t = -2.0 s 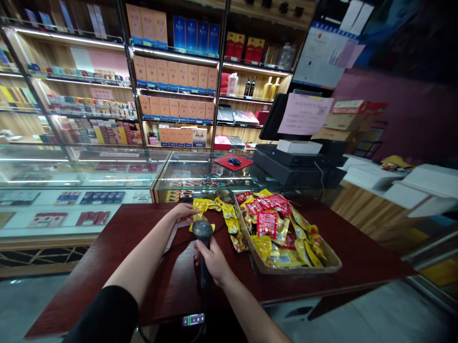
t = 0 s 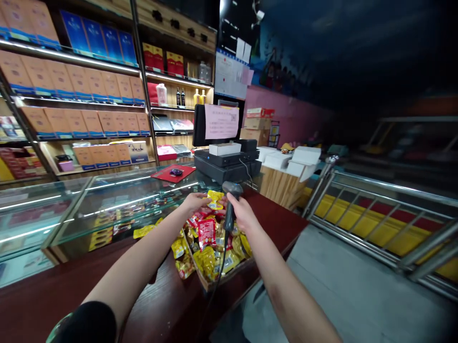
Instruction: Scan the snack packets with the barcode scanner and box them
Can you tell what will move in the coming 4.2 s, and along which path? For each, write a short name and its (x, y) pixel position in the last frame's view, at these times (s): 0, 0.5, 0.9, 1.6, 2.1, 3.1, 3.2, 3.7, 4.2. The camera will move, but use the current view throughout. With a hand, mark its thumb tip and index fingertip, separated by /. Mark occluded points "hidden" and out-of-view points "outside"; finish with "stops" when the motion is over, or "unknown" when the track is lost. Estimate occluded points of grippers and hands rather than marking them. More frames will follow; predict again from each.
black handheld barcode scanner: (231, 200) (222, 201) (171, 236) (156, 259) (149, 266) (131, 290) (130, 291) (129, 290) (126, 292)
yellow snack packet: (215, 199) (206, 200) stops
yellow snack packet: (144, 265) (144, 265) (144, 265) (148, 265) (140, 257) (143, 236) (143, 237) (138, 238) (137, 237)
left hand: (215, 199)/(209, 197) (200, 200)/(198, 201) (152, 235)/(153, 231) (129, 272)/(121, 279) (125, 262)/(127, 259) (133, 238)/(129, 242) stops
right hand: (225, 193)/(226, 195) (217, 194)/(218, 196) (163, 228)/(165, 227) (145, 253)/(150, 255) (139, 262)/(144, 258) (120, 293)/(127, 289) (118, 293)/(126, 290) (115, 289)/(126, 282) (113, 290)/(125, 280)

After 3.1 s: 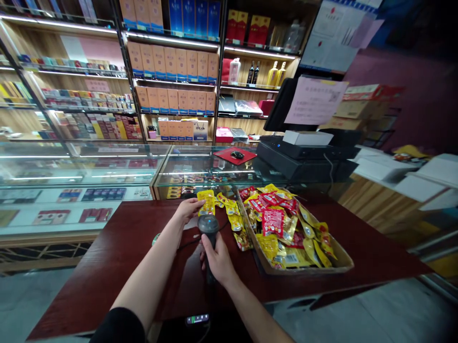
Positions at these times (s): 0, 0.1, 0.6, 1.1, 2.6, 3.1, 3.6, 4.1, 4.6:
black handheld barcode scanner: (209, 238) (209, 239) (207, 238) (207, 238) (323, 210) (252, 216) (226, 224) (219, 225) (221, 225)
yellow snack packet: (206, 202) (207, 203) (204, 202) (205, 201) (289, 198) stops
yellow snack packet: hidden hidden hidden hidden (217, 198) (215, 201) (207, 222) (203, 219) (204, 225)
left hand: (207, 201)/(202, 203) (208, 201)/(202, 203) (206, 202)/(200, 203) (206, 201)/(200, 202) (269, 187)/(266, 187) (215, 204)/(215, 196) (198, 227)/(211, 223) (205, 222)/(197, 212) (202, 221)/(199, 214)
right hand: (204, 236)/(205, 237) (203, 236)/(204, 236) (201, 232)/(204, 231) (200, 232)/(204, 230) (322, 200)/(315, 198) (249, 205)/(246, 204) (216, 224)/(220, 221) (208, 224)/(213, 222) (210, 225)/(214, 222)

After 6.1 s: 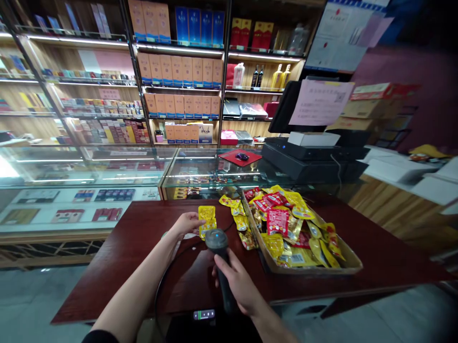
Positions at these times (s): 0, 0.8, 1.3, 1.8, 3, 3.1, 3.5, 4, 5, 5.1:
black handheld barcode scanner: (220, 257) (220, 250) (271, 209) (342, 203) (223, 229) (223, 231) (224, 238) (223, 241) (214, 237) (214, 238)
yellow snack packet: (208, 218) (210, 210) (246, 205) (304, 198) (301, 201) stops
yellow snack packet: (211, 236) (211, 236) (211, 236) (211, 236) (208, 226) (207, 226) (208, 227) (208, 211) (209, 205) (209, 205)
left hand: (209, 222)/(203, 221) (212, 213)/(207, 212) (246, 206)/(243, 205) (307, 197)/(294, 192) (208, 225)/(202, 222) (208, 225)/(202, 221) (207, 226)/(203, 223) (210, 213)/(203, 211) (209, 208)/(205, 205) (209, 208)/(205, 205)
right hand: (215, 254)/(214, 251) (217, 244)/(213, 243) (261, 204)/(260, 200) (326, 195)/(328, 196) (214, 218)/(216, 222) (214, 221)/(215, 226) (218, 228)/(218, 231) (216, 233)/(217, 235) (209, 232)/(209, 231) (208, 232)/(208, 231)

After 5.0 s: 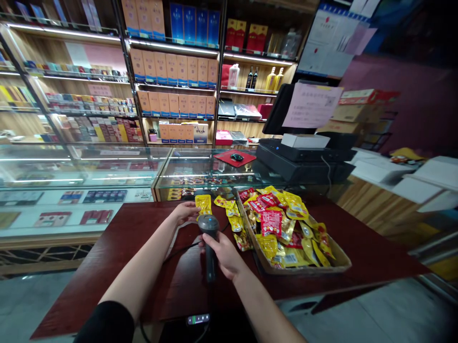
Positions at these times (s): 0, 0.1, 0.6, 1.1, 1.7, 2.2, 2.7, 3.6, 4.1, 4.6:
black handheld barcode scanner: (209, 239) (209, 240) (208, 241) (260, 215) (332, 241) (269, 229) (251, 229) (226, 230) (219, 235) (227, 231)
yellow snack packet: (203, 206) (203, 206) (204, 206) (233, 203) (285, 249) stops
yellow snack packet: (224, 202) (224, 202) (224, 202) (224, 202) (224, 202) (227, 203) (218, 204) (199, 222) (201, 236) (212, 232)
left hand: (203, 209)/(199, 206) (204, 209)/(200, 207) (204, 209)/(199, 207) (233, 204)/(228, 201) (293, 233)/(287, 225) (228, 209)/(229, 207) (232, 217)/(234, 208) (197, 217)/(201, 218) (207, 219)/(207, 215) (213, 226)/(214, 224)
right hand: (203, 234)/(203, 233) (203, 235)/(203, 233) (202, 236)/(202, 235) (255, 211)/(256, 203) (325, 235)/(322, 225) (265, 223)/(262, 216) unknown

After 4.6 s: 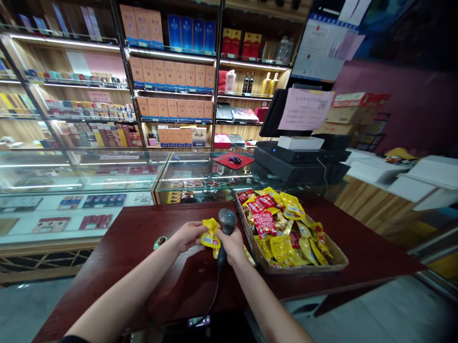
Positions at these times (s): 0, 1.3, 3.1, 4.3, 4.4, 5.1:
black handheld barcode scanner: (226, 232) (209, 255) (321, 223) (226, 224) (226, 222) (216, 236)
yellow snack packet: (211, 233) (205, 210) (294, 217) stops
yellow snack packet: (236, 224) (236, 224) (236, 224) (209, 221) (209, 218) (200, 209)
left hand: (213, 228)/(213, 225) (209, 211)/(204, 208) (267, 210)/(258, 208) (209, 221)/(208, 219) (208, 220)/(207, 216) (202, 209)/(199, 207)
right hand: (216, 228)/(222, 224) (200, 252)/(202, 246) (313, 217)/(307, 207) (221, 219)/(220, 218) (221, 217)/(220, 215) (207, 233)/(210, 231)

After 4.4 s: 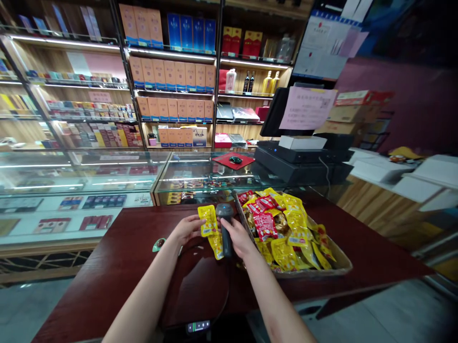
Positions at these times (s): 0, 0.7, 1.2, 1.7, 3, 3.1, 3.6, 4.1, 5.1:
black handheld barcode scanner: (225, 224) (216, 239) (206, 258) (205, 259) (306, 221) (325, 224) (333, 218) (240, 231) (224, 223)
yellow snack packet: (208, 220) (199, 212) (202, 215) (202, 215) (295, 202) (313, 203) (323, 235) stops
yellow snack packet: (217, 246) (217, 246) (217, 246) (217, 246) (217, 246) (217, 246) (217, 246) (220, 243) (208, 223)
left hand: (207, 222)/(206, 218) (201, 211)/(198, 209) (205, 212)/(201, 210) (204, 214)/(201, 211) (284, 206)/(277, 205) (302, 210)/(292, 207) (278, 206)/(274, 202) (212, 233)/(212, 233) (209, 222)/(206, 219)
right hand: (221, 219)/(220, 217) (206, 236)/(209, 234) (197, 255)/(201, 251) (197, 254)/(200, 252) (305, 213)/(298, 207) (322, 216)/(313, 209) (327, 212)/(320, 205) (237, 223)/(233, 220) (219, 217)/(217, 215)

